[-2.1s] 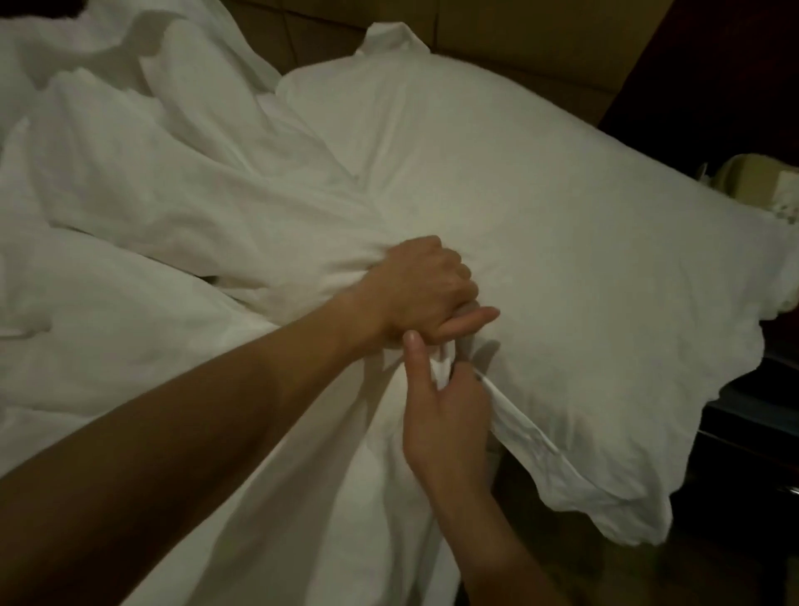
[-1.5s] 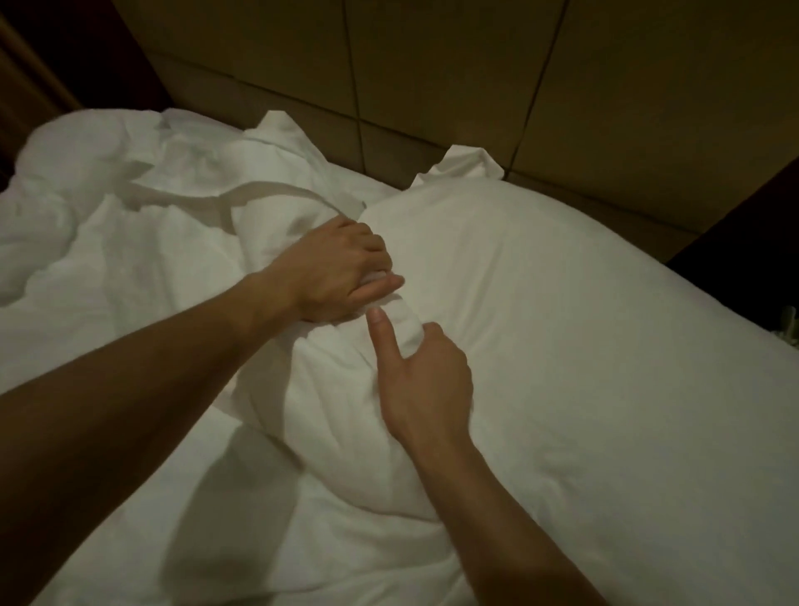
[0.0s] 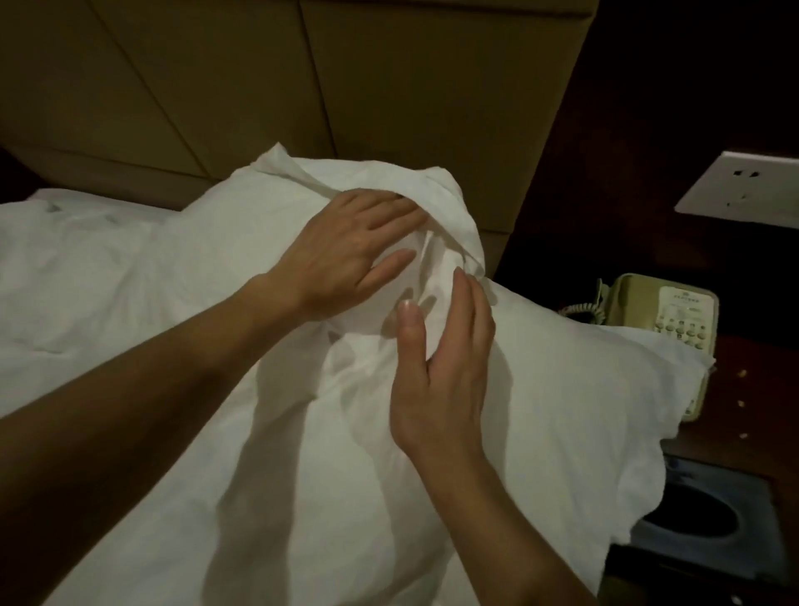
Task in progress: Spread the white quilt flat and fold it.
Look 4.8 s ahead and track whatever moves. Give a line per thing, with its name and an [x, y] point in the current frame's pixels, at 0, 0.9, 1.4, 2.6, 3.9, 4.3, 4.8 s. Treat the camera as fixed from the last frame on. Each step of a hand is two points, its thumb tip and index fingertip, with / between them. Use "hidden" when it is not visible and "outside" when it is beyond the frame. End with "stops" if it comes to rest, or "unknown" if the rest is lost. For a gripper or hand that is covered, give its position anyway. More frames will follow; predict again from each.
white quilt: [275, 412] [320, 284] [313, 293] [288, 292] [103, 589] stops
left hand: [412, 239]/[420, 205] [358, 120]/[311, 168] [325, 201]/[308, 195] [270, 140]/[228, 170] [105, 434]/[60, 386] unknown
right hand: [417, 304]/[460, 265] [457, 127]/[459, 190] [406, 195]/[413, 215] [394, 170]/[424, 238] [197, 385]/[240, 314] unknown

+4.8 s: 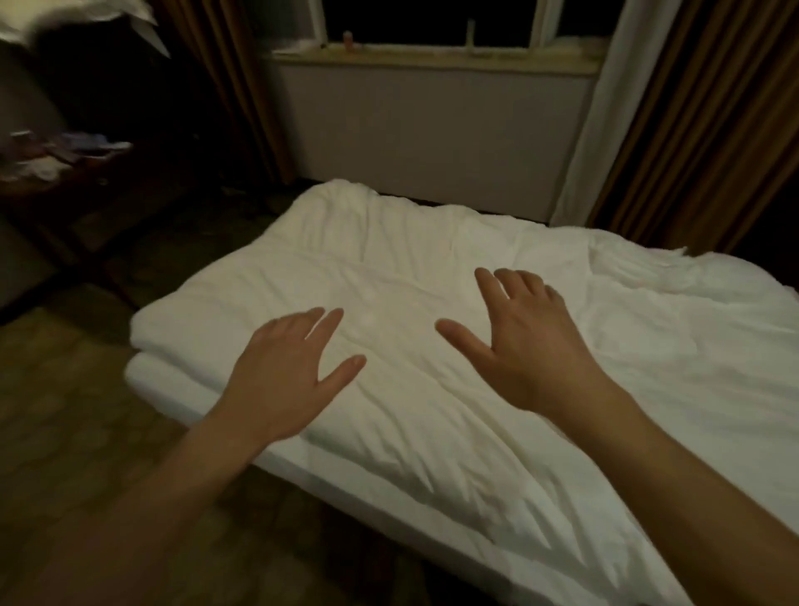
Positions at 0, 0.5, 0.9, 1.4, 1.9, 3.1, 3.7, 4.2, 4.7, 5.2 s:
white quilt: [487, 375] [487, 375] [487, 375] [487, 375] [256, 308] [257, 308] [276, 291] [280, 280] [302, 270] [302, 270]
left hand: [343, 357]/[325, 306] [21, 291]/[31, 264] [108, 263]/[108, 250] [177, 304]/[184, 301] [196, 315]/[193, 327] [186, 324]/[197, 309] [206, 299]/[216, 286] [216, 278]/[228, 268] [128, 204]/[146, 200] [117, 164]/[133, 160]
right hand: [427, 314]/[463, 266] [90, 267]/[156, 229] [129, 246]/[174, 235] [176, 302]/[213, 299] [197, 320]/[219, 334] [193, 326]/[224, 315] [221, 298]/[248, 291] [223, 279]/[250, 274] [144, 195]/[176, 203] [111, 153]/[153, 160]

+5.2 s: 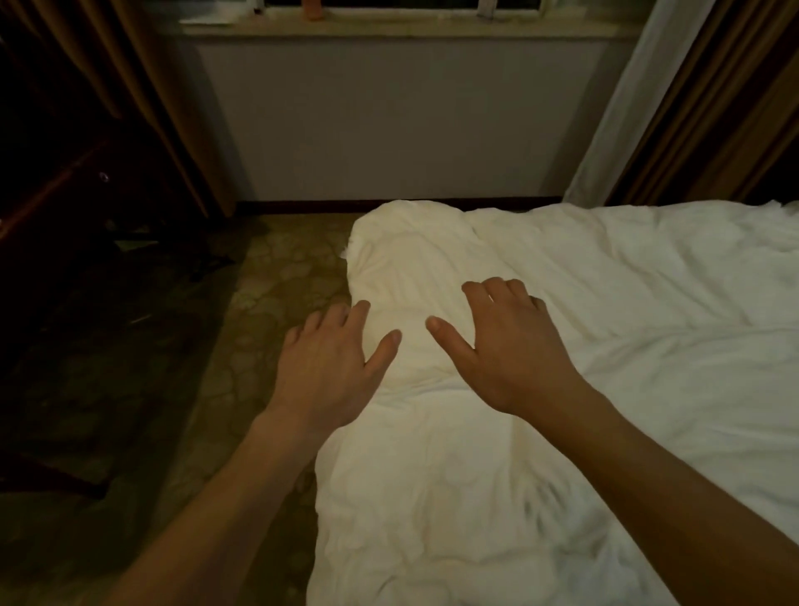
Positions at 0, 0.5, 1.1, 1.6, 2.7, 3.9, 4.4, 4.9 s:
white quilt: [587, 369] [587, 369] [587, 369] [587, 369] [443, 286] [489, 288] [457, 285] [451, 273]
left hand: [392, 328]/[364, 296] [338, 250]/[316, 220] [336, 173]/[323, 154] [379, 147]/[365, 138] [410, 199]/[407, 199] [411, 229]/[398, 234] [384, 229]/[371, 234] [388, 208]/[379, 220]
right hand: [434, 313]/[464, 288] [404, 246]/[448, 219] [396, 162]/[441, 147] [414, 136]/[439, 128] [410, 195]/[425, 196] [419, 223]/[438, 244] [387, 222]/[396, 223] [406, 204]/[419, 222]

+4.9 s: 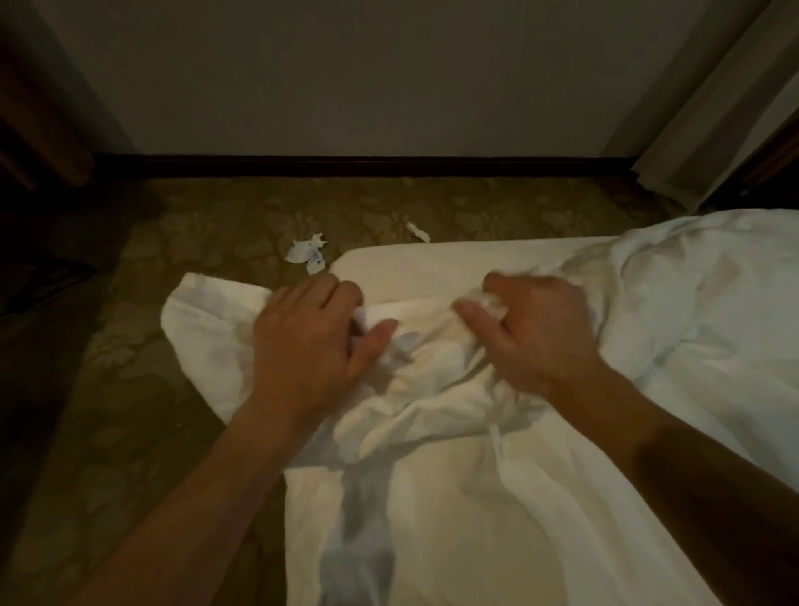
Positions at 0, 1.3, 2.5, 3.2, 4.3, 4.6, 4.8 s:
white quilt: [549, 425] outside outside [644, 526] [587, 494] [610, 456] [610, 456]
left hand: [389, 301]/[354, 313] outside unknown
right hand: [462, 289]/[486, 318] outside unknown

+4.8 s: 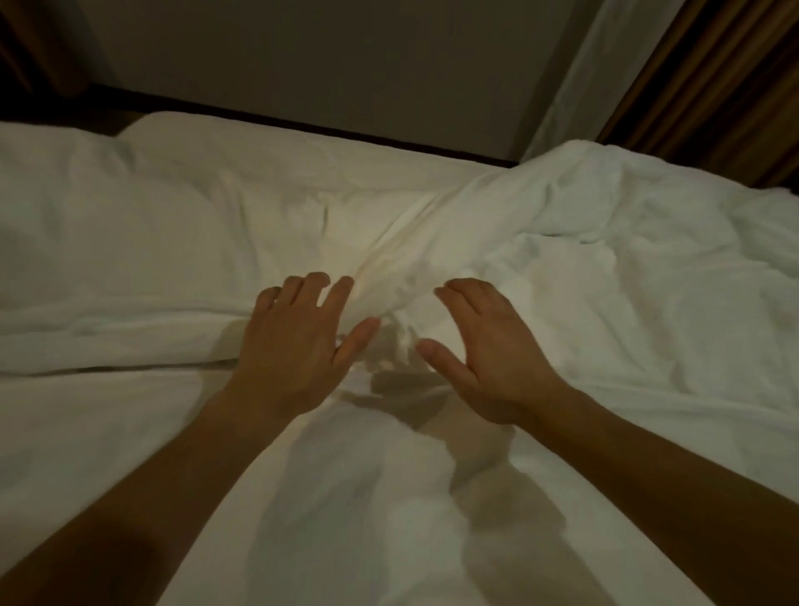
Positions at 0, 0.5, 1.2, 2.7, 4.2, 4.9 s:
white quilt: [406, 369] [406, 369] [426, 365] [722, 409] [615, 407] [590, 434]
left hand: [370, 311]/[342, 285] [419, 253]/[382, 237] [447, 322]/[419, 322] [753, 360]/[660, 317] outside/[742, 375] outside/[727, 404]
right hand: [421, 331]/[438, 291] [458, 269]/[464, 243] [455, 254]/[448, 272] [789, 351]/[743, 298] outside outside

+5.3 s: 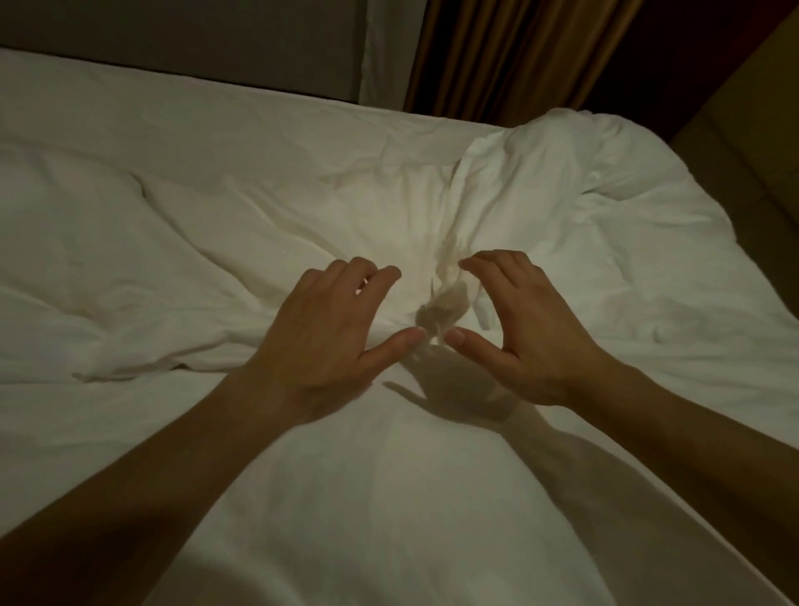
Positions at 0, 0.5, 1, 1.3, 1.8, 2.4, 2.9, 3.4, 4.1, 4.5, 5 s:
white quilt: [406, 369] [406, 369] [425, 350] [417, 351] [447, 357] [445, 395] [460, 380] [464, 388] [469, 377] [470, 366] [517, 378]
left hand: [423, 317]/[398, 275] [525, 277]/[466, 246] [491, 241]/[439, 250] [506, 276]/[461, 287] [551, 246]/[511, 272] [612, 371]/[543, 370] [597, 381]/[526, 392] [614, 377]/[543, 384] outside/[731, 309] outside/[723, 347] outside/[719, 344]
right hand: [452, 322]/[462, 266] [570, 258]/[544, 220] [467, 221]/[455, 200] [467, 205]/[466, 223] [637, 216]/[644, 239] [626, 370]/[627, 392] [686, 303]/[667, 304] [768, 357]/[731, 360] [764, 266]/[720, 296] [695, 284]/[656, 281] outside

